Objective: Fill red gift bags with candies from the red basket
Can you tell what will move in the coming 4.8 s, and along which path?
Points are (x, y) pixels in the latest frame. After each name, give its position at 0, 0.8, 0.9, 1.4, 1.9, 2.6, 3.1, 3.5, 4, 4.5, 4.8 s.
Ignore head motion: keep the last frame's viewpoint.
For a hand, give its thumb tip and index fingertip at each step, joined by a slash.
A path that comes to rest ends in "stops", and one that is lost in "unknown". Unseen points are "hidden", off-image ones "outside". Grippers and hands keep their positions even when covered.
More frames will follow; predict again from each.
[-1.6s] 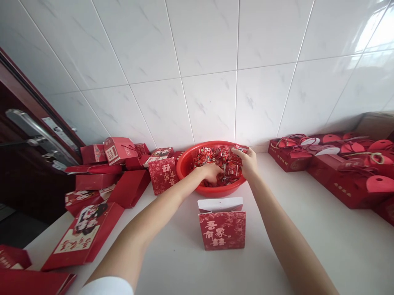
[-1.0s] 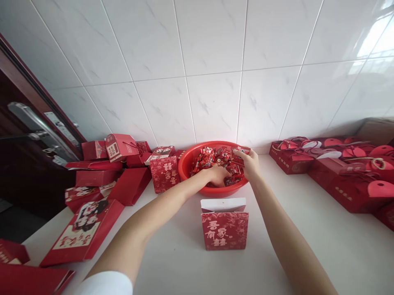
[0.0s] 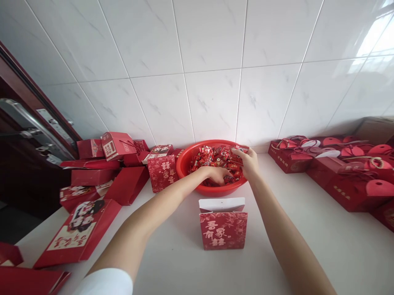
left hand: (220, 187)/(232, 188) (222, 184)/(225, 181) (222, 182)/(225, 179) (223, 170)/(226, 165) (228, 163)/(225, 160) (222, 167)/(227, 166) (226, 179)/(230, 172) (222, 166)/(227, 157) (227, 156)/(225, 146) (219, 154)/(225, 149) (212, 165)/(220, 160)
right hand: (231, 149)/(236, 148) (231, 149)/(236, 148) (231, 149)/(236, 149) (233, 148)/(237, 148) (232, 149)/(237, 148) (232, 149)/(237, 148) (230, 150)/(236, 148) (231, 150)/(235, 148) (229, 149)/(234, 149) (236, 146)/(241, 146) (240, 145)/(245, 145)

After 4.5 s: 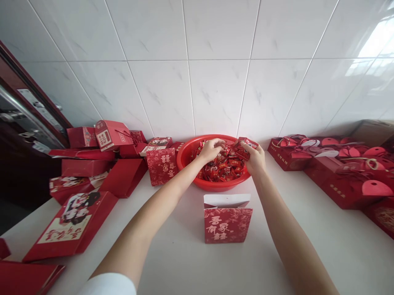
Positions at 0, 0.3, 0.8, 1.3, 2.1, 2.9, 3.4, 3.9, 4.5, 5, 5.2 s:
handful of red wrapped candies: (245, 147) (247, 148) (252, 146) (253, 147) (252, 146) (254, 147) (252, 147) (253, 147) (251, 146) (249, 147) (246, 148)
left hand: (221, 149)/(227, 145) (213, 160)/(221, 155) (217, 166)/(220, 154) (219, 167)/(217, 165) (217, 155)/(220, 149) unknown
right hand: (240, 141)/(245, 142) (244, 141)/(249, 141) (252, 140)/(256, 141) (254, 140)/(256, 141) (252, 141)/(256, 140) (254, 140)/(257, 139) (253, 140)/(256, 139) (253, 140)/(255, 139) (251, 139)/(254, 140) (249, 140)/(251, 139) (245, 142)/(246, 139)

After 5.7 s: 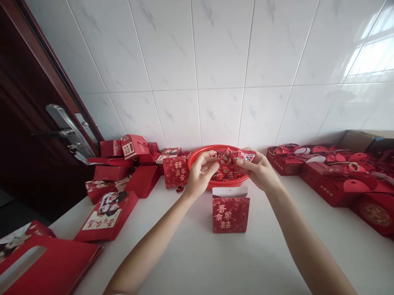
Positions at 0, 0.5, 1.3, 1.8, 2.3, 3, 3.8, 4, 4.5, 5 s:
handful of red wrapped candies: (243, 158) (248, 175) (238, 185) (236, 187) (236, 184) hidden hidden hidden hidden hidden
left hand: (218, 164)/(217, 159) (225, 189)/(227, 192) (231, 210)/(231, 190) (231, 209)/(231, 187) (231, 209)/(230, 188) (231, 207)/(231, 190) (223, 196)/(229, 183) (224, 195)/(225, 174) (225, 196)/(230, 192) (227, 196)/(230, 193)
right hand: (236, 162)/(237, 154) (244, 185)/(237, 174) (234, 197)/(225, 189) (227, 197)/(222, 190) (227, 190)/(226, 192) (226, 192)/(219, 192) (241, 199)/(237, 194) (239, 198)/(246, 203) (248, 196)/(245, 201) (247, 194)/(242, 197)

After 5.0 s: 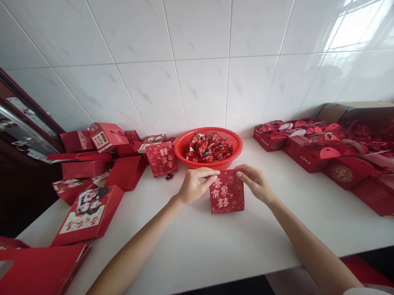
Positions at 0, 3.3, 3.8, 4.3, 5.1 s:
red gift bag with cartoon couple: (88, 214) (219, 202) (221, 184) (216, 189) (217, 193)
left hand: (217, 177)/(220, 173) (217, 169)/(218, 190) (212, 161)/(212, 163) (212, 164)/(213, 163) (211, 166)/(214, 169)
right hand: (236, 172)/(232, 176) (216, 184)/(215, 185) (230, 164)/(227, 167) (227, 173)/(224, 173) (228, 178)/(223, 170)

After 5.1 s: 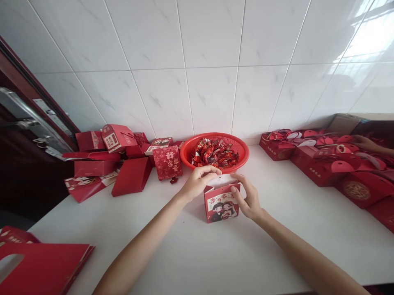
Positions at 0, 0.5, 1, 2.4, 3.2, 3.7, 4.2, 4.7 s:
handful of red and white wrapped candies: hidden hidden hidden hidden (215, 143) (227, 141) (231, 141) (231, 141)
left hand: (217, 173)/(220, 177) (212, 159)/(216, 161) (213, 174)/(214, 160) (216, 154)/(214, 157) (211, 145)/(215, 141) (220, 149)/(218, 146) (208, 149)/(209, 148) (210, 172)/(212, 169)
right hand: (233, 187)/(229, 178) (229, 150)/(228, 150) (223, 170)/(218, 158) (223, 150)/(222, 148) (220, 145)/(221, 145) (226, 140)/(227, 140) (229, 142)/(231, 143) (228, 142)/(230, 144)

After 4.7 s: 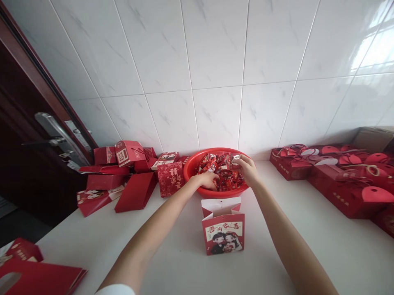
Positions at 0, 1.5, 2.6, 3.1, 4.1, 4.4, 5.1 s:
handful of red and white wrapped candies: (236, 159) (245, 156) (250, 156) (235, 158) (242, 155) stops
left hand: (214, 191)/(216, 188) (207, 164)/(208, 171) (228, 170)/(225, 168) (233, 152)/(226, 158) (218, 170)/(220, 172) (213, 170)/(220, 170) (228, 194)/(226, 190)
right hand: (233, 160)/(235, 161) (242, 154)/(244, 156) (248, 153)/(251, 158) (232, 158)/(232, 157) (242, 152)/(243, 153) stops

